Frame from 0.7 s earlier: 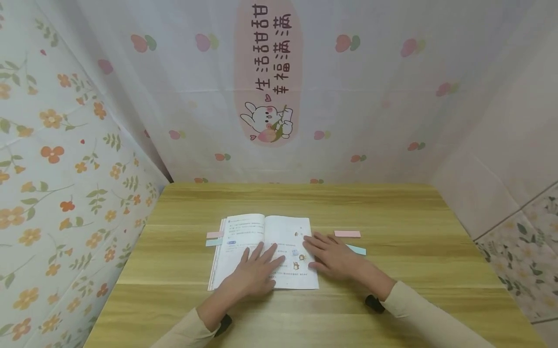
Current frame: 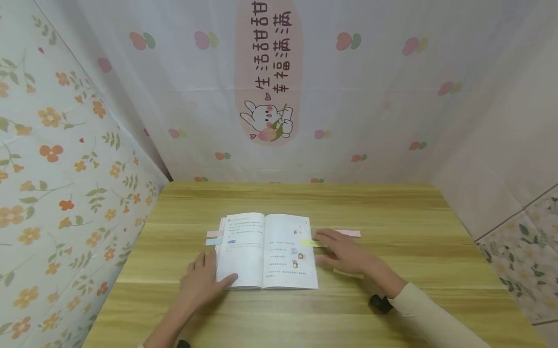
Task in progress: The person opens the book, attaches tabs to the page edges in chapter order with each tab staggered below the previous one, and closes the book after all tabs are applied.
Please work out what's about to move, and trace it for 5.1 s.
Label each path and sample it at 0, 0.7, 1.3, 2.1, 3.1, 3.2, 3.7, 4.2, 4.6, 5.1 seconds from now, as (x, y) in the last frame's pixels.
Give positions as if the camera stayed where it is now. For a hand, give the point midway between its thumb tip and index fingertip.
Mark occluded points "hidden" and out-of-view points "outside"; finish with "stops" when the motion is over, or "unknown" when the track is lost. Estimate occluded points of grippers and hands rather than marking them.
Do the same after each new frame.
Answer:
right hand: (319, 249) (316, 237) (309, 225) (299, 228) stops

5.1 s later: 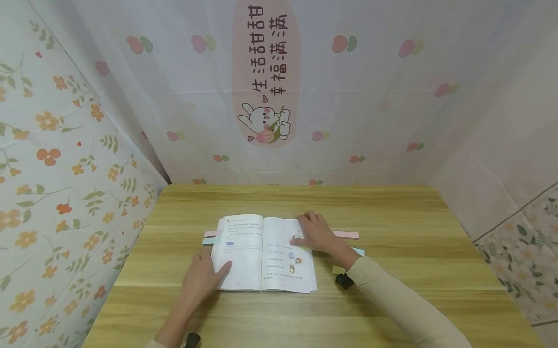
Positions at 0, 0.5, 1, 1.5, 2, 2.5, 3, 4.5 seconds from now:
white paperback children's book: (263, 253) (263, 253) (264, 252) (265, 253) (267, 252) (278, 251) (287, 251) (287, 255)
left hand: (220, 260) (219, 252) (222, 244) (225, 244) (233, 241) (261, 238) (281, 243) (309, 273)
right hand: (296, 230) (297, 230) (296, 230) (298, 229) (302, 229) (303, 231) (311, 233) (336, 231)

